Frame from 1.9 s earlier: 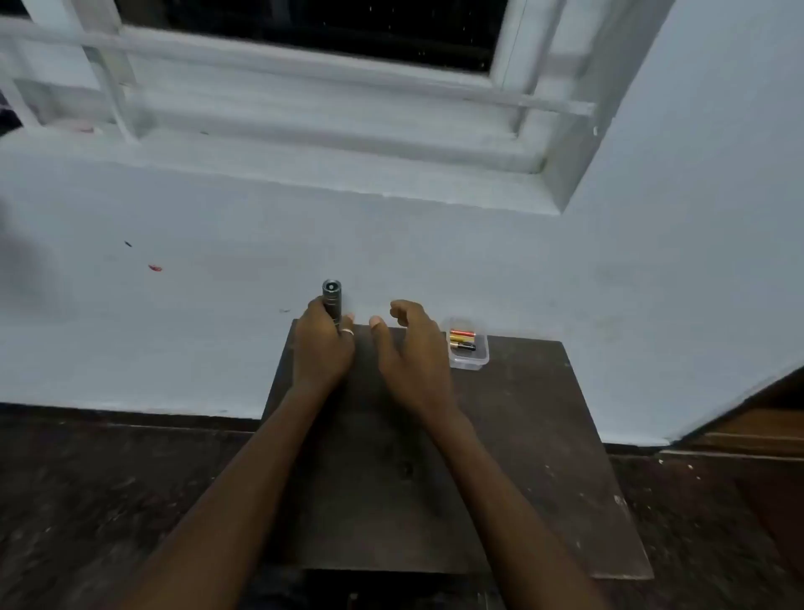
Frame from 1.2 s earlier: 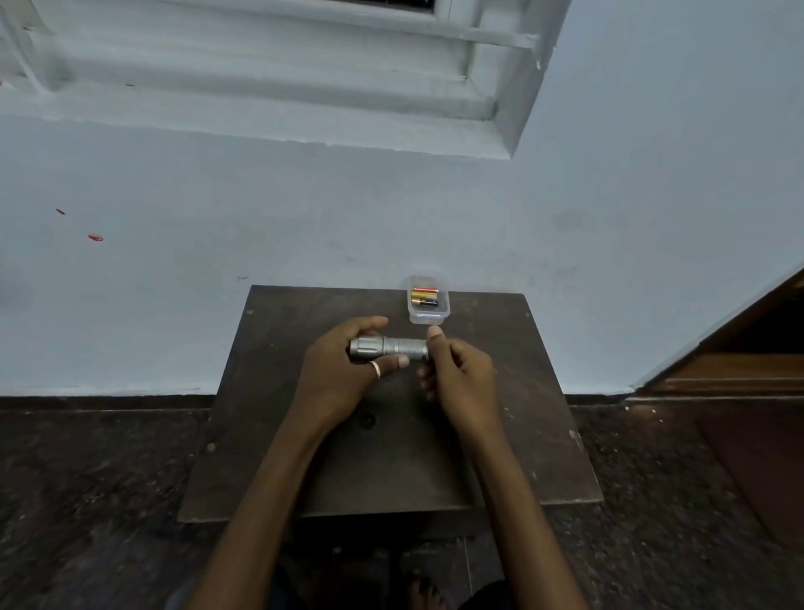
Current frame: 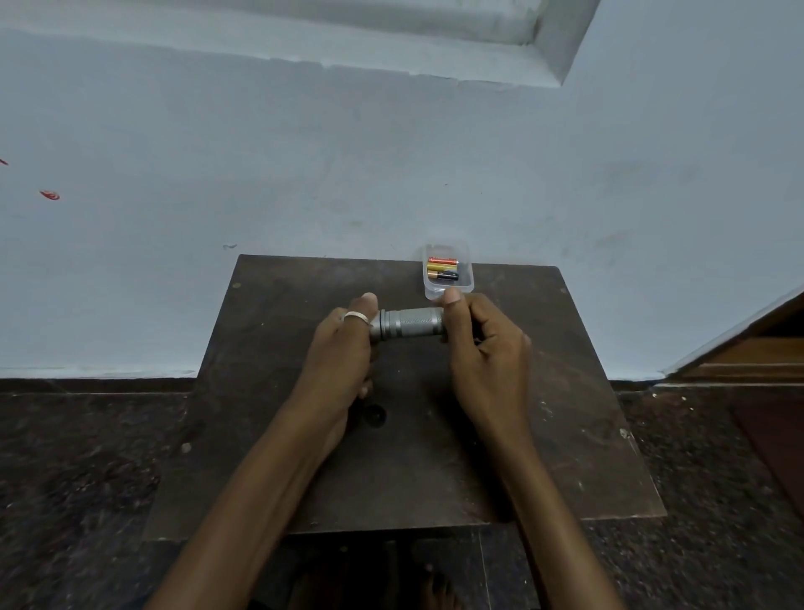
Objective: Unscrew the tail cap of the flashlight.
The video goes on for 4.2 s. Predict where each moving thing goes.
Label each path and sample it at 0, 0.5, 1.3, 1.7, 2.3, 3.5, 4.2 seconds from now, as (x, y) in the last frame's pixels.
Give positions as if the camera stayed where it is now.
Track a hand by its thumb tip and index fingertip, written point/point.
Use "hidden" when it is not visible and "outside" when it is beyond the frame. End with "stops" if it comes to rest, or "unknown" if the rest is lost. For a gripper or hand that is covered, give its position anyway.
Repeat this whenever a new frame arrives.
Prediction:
flashlight tail cap: (447, 321) (430, 324) (434, 327) (434, 323) (435, 329) (438, 326) (439, 324)
right hand: (453, 293)/(442, 331) (433, 317)/(425, 305) (439, 311)/(427, 338) (441, 309)/(426, 324) (439, 309)/(426, 335) (437, 337)/(433, 313) (443, 311)/(432, 319)

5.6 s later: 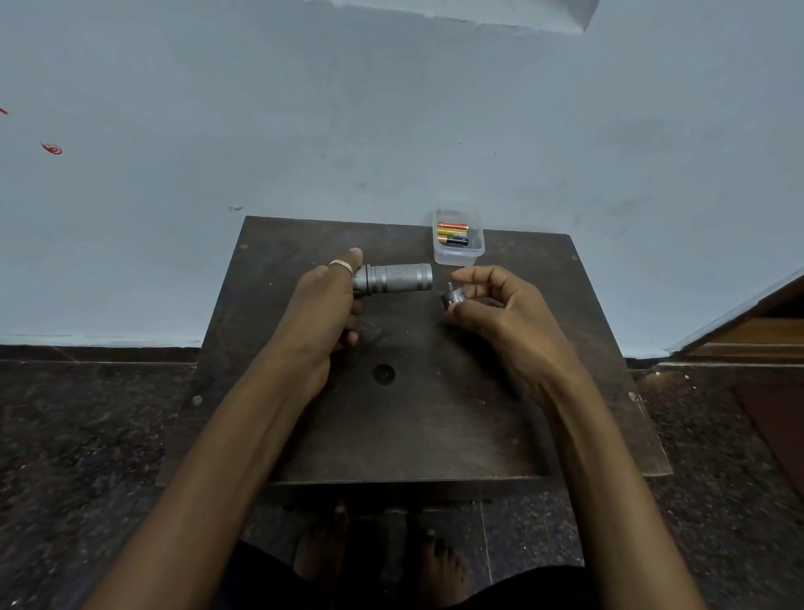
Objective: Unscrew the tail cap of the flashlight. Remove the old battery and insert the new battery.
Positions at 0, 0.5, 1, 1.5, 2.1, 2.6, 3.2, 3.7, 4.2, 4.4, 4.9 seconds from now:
silver flashlight body: (384, 279) (381, 277) (394, 266) (404, 240) (417, 292) (334, 266) stops
flashlight tail cap: (454, 297) (441, 317) stops
black battery holder: hidden hidden hidden hidden (473, 259) (510, 248) (484, 260) (451, 281) (436, 280) (434, 283) (428, 283)
red and white battery: hidden hidden hidden hidden hidden (506, 249) (480, 263) (450, 286) (440, 279) (437, 283) (434, 290)
left hand: (356, 247)/(367, 273) (352, 245)/(364, 271) (374, 219)/(372, 257) (403, 229)/(400, 216) (417, 320)/(415, 285) (358, 302)/(331, 273) (420, 244)/(390, 209) (442, 267)/(460, 289) (427, 270)/(443, 284) stops
right hand: (451, 312)/(452, 280) (432, 331)/(437, 302) (449, 275)/(440, 262) (462, 281)/(447, 259) (471, 256)/(470, 241) (519, 239)/(519, 228) (494, 249)/(501, 243) (458, 266)/(464, 254) (434, 295)/(453, 248) (432, 301)/(449, 249) (440, 299)/(437, 273)

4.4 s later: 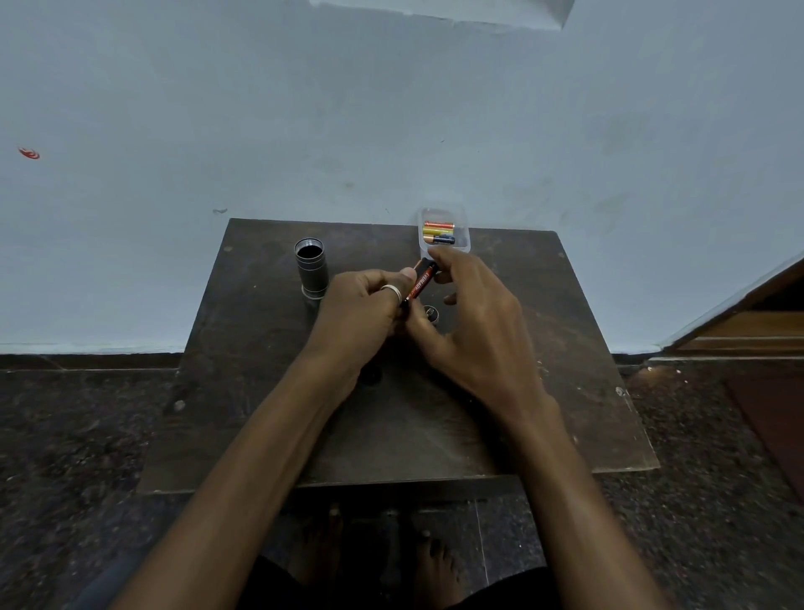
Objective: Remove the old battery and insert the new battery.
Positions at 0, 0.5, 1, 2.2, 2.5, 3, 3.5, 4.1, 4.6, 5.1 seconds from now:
red and white battery: (421, 282) (418, 288) (434, 265) hidden hidden hidden (441, 319) stops
black and copper battery: hidden hidden hidden (419, 272) (424, 274) (424, 280) (425, 280) (472, 253) hidden hidden
left hand: (412, 269)/(425, 287) (409, 272)/(425, 287) (406, 266)/(418, 286) (399, 257)/(423, 280) (412, 261)/(438, 280) (415, 269)/(438, 289) (416, 271)/(437, 299) (399, 261)/(427, 284) (398, 256)/(425, 278) (397, 263)/(424, 278)
right hand: (415, 299)/(432, 248) (424, 298)/(421, 272) (455, 255)/(442, 251) (412, 291)/(430, 252) (413, 292)/(438, 248) (420, 291)/(436, 257) (424, 298)/(440, 256) (493, 240)/(476, 246) (458, 289)/(466, 296) (407, 295)/(429, 251)

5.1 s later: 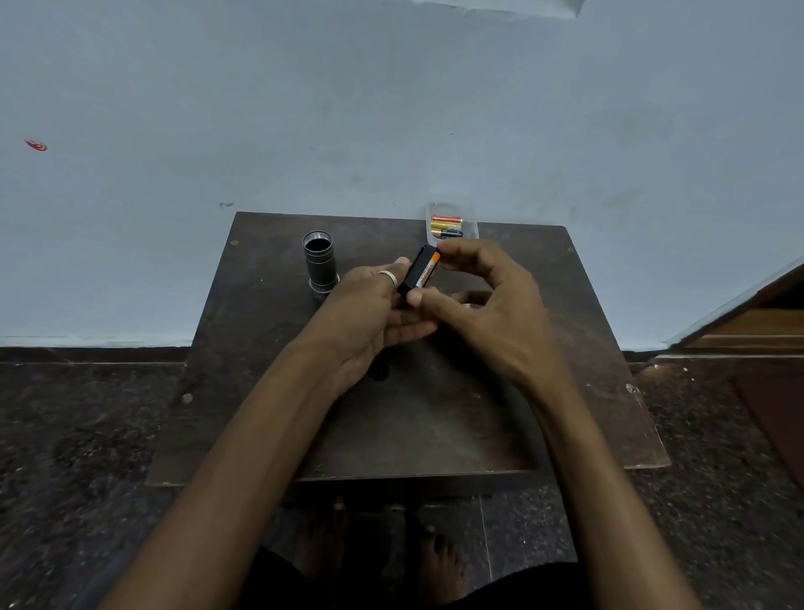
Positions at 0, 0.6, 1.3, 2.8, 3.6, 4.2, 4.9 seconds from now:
black battery holder: (420, 270) (429, 272) (413, 264) (405, 255) (417, 261) stops
orange and silver battery: (428, 268) (434, 275) (494, 283) (465, 305) stops
black and copper battery: (447, 233) (447, 233) (447, 233) hidden (458, 255) (428, 253) (422, 253)
left hand: (407, 256)/(433, 272) (424, 259)/(447, 280) (404, 247)/(430, 268) (392, 238)/(424, 260) (403, 247)/(435, 265) (410, 250)/(440, 261) (413, 242)/(439, 254)
right hand: (417, 290)/(439, 245) (415, 301)/(449, 259) (491, 267)/(515, 248) (450, 223)/(443, 221) (477, 242)/(485, 235) (430, 255)/(437, 244) (411, 280)/(432, 220)

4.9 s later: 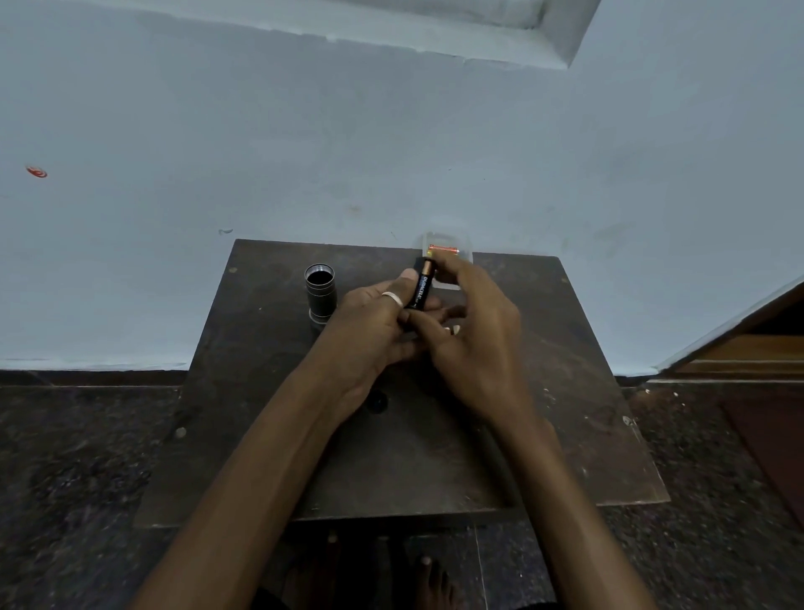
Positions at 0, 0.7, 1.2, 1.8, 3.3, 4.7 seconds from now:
black and copper battery: (422, 284) (416, 276) (414, 275) (410, 274) hidden hidden
yellow battery: (443, 255) (443, 255) (435, 254) (465, 219) (419, 274) (405, 271)
right hand: (411, 312)/(433, 254) (483, 259)/(480, 248) (445, 252)/(440, 245) (468, 220)/(461, 198) (408, 304)/(422, 257) (457, 266)/(453, 256)

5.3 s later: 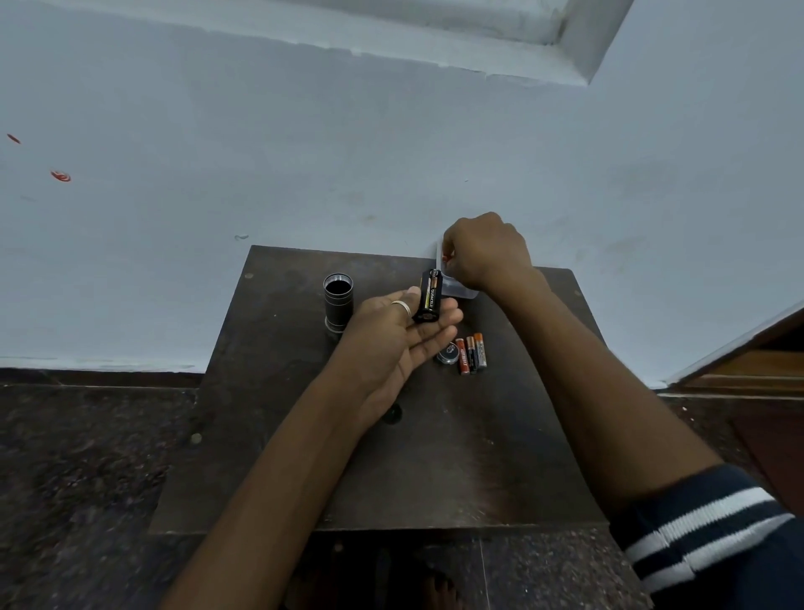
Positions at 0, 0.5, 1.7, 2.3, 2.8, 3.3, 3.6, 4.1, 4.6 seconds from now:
silver flashlight body: (338, 304) (338, 304) (338, 304) (338, 304) (338, 304) (338, 304) (355, 307) (398, 296) (408, 302)
black battery holder: (428, 296) (428, 293) (436, 298) (454, 291) (474, 293) (480, 288) (491, 276) (501, 276) (460, 281)
yellow battery: hidden hidden hidden (449, 276) (474, 294) (478, 293) (495, 275) (511, 274) (459, 280)
red battery: (447, 258) (474, 227) (444, 295) (463, 284) hidden hidden hidden hidden hidden
left hand: (415, 292)/(442, 293) (416, 291)/(442, 291) (426, 290)/(452, 288) (444, 284)/(458, 285) (473, 302)/(447, 296) (406, 272)/(334, 230) (368, 300)/(352, 299) (417, 302)/(408, 265) (421, 309)/(411, 262)
right hand: (460, 253)/(455, 246) (478, 229)/(475, 215) (441, 309)/(434, 288) (456, 299)/(449, 276) (479, 275)/(481, 267) (491, 268)/(491, 257) (512, 258)/(504, 255) (510, 266)/(501, 270) (483, 266)/(478, 268)

